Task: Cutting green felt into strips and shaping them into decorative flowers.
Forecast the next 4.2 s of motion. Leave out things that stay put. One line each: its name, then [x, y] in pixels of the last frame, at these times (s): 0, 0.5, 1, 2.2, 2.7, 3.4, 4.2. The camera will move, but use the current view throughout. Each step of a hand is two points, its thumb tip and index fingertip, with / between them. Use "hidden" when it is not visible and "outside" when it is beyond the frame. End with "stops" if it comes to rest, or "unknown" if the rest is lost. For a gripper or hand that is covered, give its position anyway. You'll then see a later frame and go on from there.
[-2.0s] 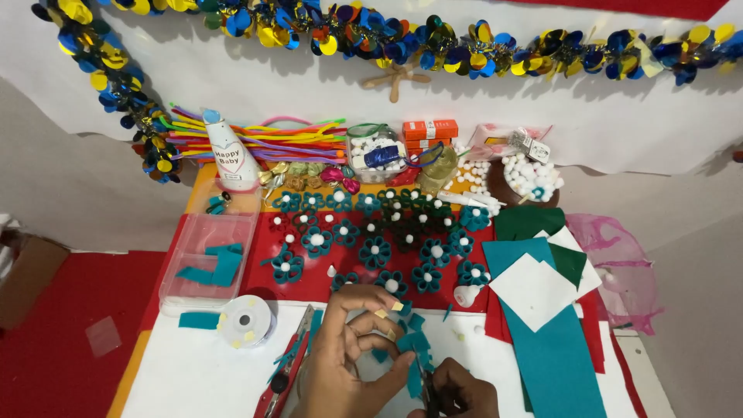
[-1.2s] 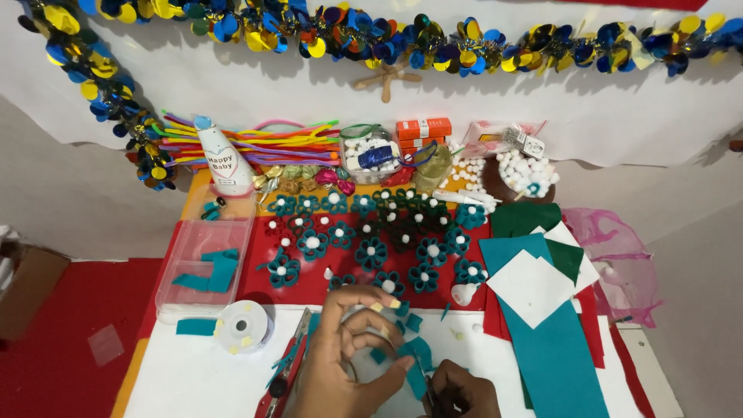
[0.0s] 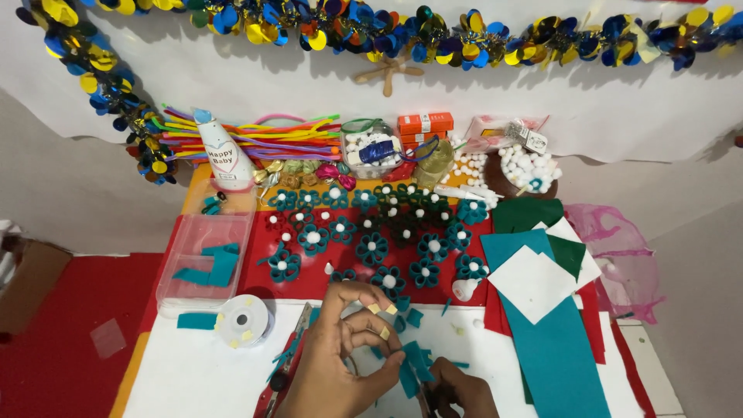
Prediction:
black-handled scissors: [427, 397] [435, 400] [427, 399] [425, 394] [428, 405] [453, 371] [457, 352]
teal felt strip: [409, 375] [408, 377] [406, 382] [403, 376] [402, 375] [402, 361] [409, 346]
left hand: [406, 355]/[375, 309] [408, 356]/[378, 306] [406, 358]/[382, 309] [402, 350]/[380, 303] [406, 349]/[385, 303] [398, 336]/[377, 298] [393, 325]/[371, 294]
right hand: [419, 399]/[429, 386] [405, 406]/[445, 394] [406, 401]/[439, 391] [393, 401]/[429, 387] [399, 398]/[433, 391] [420, 381]/[461, 377] [419, 365]/[419, 346]

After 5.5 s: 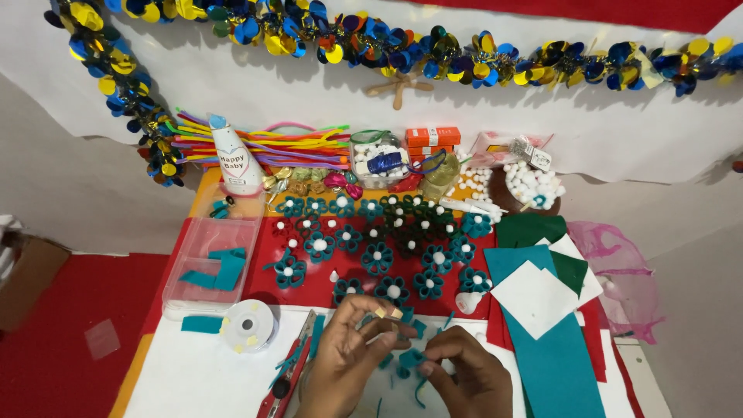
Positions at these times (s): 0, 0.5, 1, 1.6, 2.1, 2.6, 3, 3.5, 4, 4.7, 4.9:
teal felt strip: [411, 360] [418, 368] [417, 383] [416, 373] [414, 365] [417, 367] [420, 370] [428, 366] hidden hidden hidden
left hand: [393, 328]/[386, 314] [413, 368]/[387, 316] [422, 384]/[405, 325] [421, 387]/[393, 328] [418, 372]/[388, 332] [422, 371]/[398, 345] [428, 370]/[408, 346] [403, 371]/[379, 362] [370, 355]/[359, 325] [383, 345]/[384, 321] [371, 350]/[353, 302]
right hand: [417, 361]/[424, 356] [426, 355]/[426, 341] [414, 329]/[414, 324] [444, 345]/[446, 348] [422, 370]/[431, 367] [430, 374]/[446, 354] [428, 374]/[420, 374] [439, 372]/[449, 358] [426, 348]/[418, 350] [400, 362]/[401, 353] [405, 361]/[404, 360]

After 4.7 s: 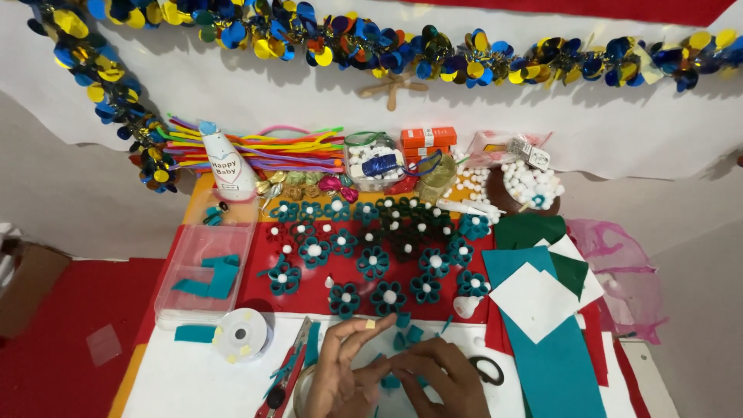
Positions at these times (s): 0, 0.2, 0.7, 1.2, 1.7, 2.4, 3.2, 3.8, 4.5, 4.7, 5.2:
teal felt strip: [193, 287] [193, 287] [193, 287] [193, 287] [194, 293] [366, 353] [397, 377] [397, 370] [395, 385] [399, 385] [404, 376]
left hand: [375, 354]/[376, 329] [364, 358]/[346, 309] [180, 294]/[153, 264] [165, 285]/[151, 259] [174, 290]/[162, 260] [346, 347]/[330, 307] [412, 378]/[389, 341] [401, 370]/[388, 346] [402, 376]/[396, 372] [414, 380]/[392, 359] [412, 378]/[377, 357]
right hand: [394, 370]/[394, 360] [399, 369]/[398, 368] [430, 374]/[446, 347] [449, 369]/[461, 344] [451, 372]/[464, 345] [386, 366]/[422, 320] [410, 379]/[445, 339] [419, 374]/[456, 345] [409, 385]/[441, 345] [420, 383]/[449, 349] [432, 379]/[435, 375]

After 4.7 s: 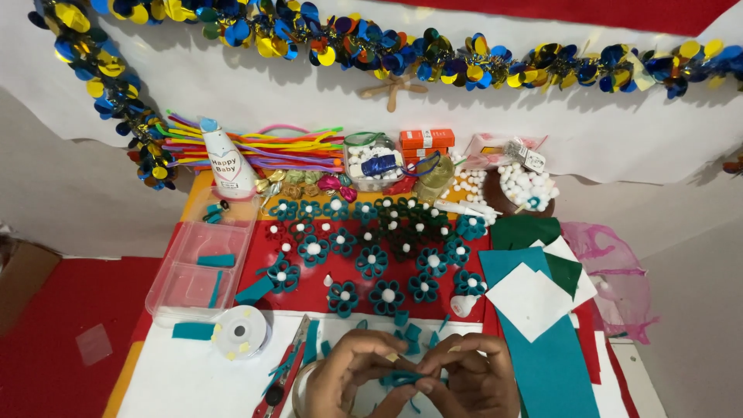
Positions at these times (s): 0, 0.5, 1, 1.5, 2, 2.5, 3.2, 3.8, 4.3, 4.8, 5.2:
teal felt strip: [403, 379] [406, 371] [400, 374] [403, 375] [416, 365] hidden hidden hidden hidden hidden hidden
left hand: [416, 375]/[395, 355] [412, 374]/[378, 353] [415, 379]/[384, 361] [419, 375]/[390, 369] [409, 365]/[381, 350] [370, 369]/[377, 341] [403, 396]/[416, 365] [364, 380]/[390, 349] [377, 356]/[380, 344] [314, 339]/[305, 316] [320, 323]/[320, 309]
right hand: [421, 379]/[450, 345] [432, 375]/[435, 371] [423, 365]/[426, 358] [424, 368]/[434, 358] [431, 364]/[435, 362] [425, 348]/[421, 340] [412, 376]/[412, 363] [449, 364]/[459, 338] [430, 364]/[443, 335] [443, 353]/[458, 334] [431, 357]/[442, 339]

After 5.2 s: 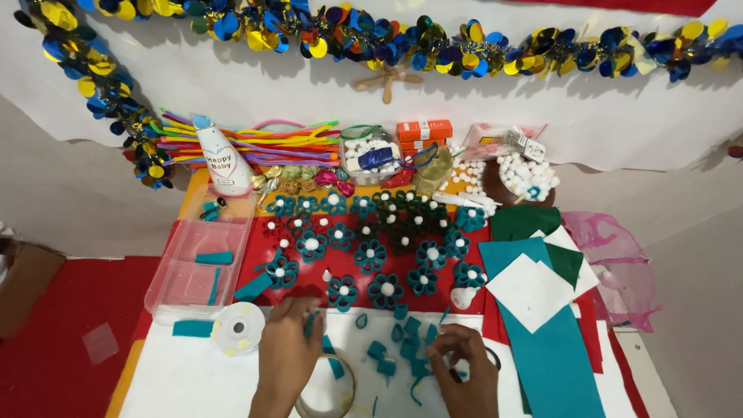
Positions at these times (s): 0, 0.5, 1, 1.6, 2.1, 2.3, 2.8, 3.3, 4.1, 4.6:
teal felt strip: [310, 324] [360, 322] [397, 351] [404, 361] [402, 357] [402, 356] [397, 352] [402, 359] [403, 365] [406, 366]
left hand: [319, 316]/[319, 302] [356, 313]/[351, 309] [391, 343]/[390, 327] [397, 337]/[401, 355] [410, 361]/[407, 348] [408, 356]/[402, 347] [406, 351]/[405, 341] [412, 357]/[414, 350] [417, 364]/[409, 356] [422, 370]/[418, 357]
right hand: [430, 348]/[441, 329] [402, 358]/[417, 332] [416, 368]/[442, 344] [417, 365]/[449, 338] [425, 364]/[448, 337] [432, 360]/[435, 349] [418, 358]/[420, 345] [420, 360]/[419, 341] [423, 364]/[441, 355] [424, 370]/[423, 349]

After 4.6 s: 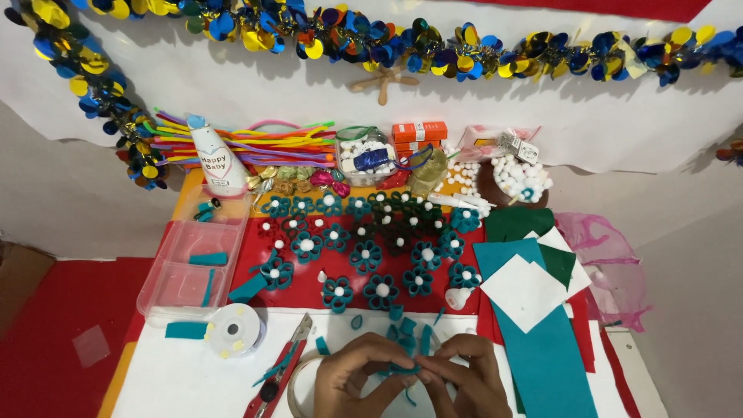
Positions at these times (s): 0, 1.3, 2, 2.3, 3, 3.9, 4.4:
teal felt strip: [402, 370] [395, 384] [395, 384] [395, 384] [395, 384] hidden hidden
small teal felt loop: hidden [370, 354] [370, 354] [370, 353] [371, 359] [379, 372] [386, 388]
left hand: [417, 373]/[414, 361] [340, 372]/[349, 354] [365, 409]/[342, 353] [371, 383]/[380, 370] [370, 362]/[375, 351] [381, 374]/[384, 362] [370, 358]/[381, 337]
right hand: [420, 373]/[418, 352] [423, 357]/[418, 350] [425, 372]/[415, 362] [419, 387]/[411, 365] [402, 356]/[398, 352] [388, 373]/[386, 361] [415, 364]/[420, 352]

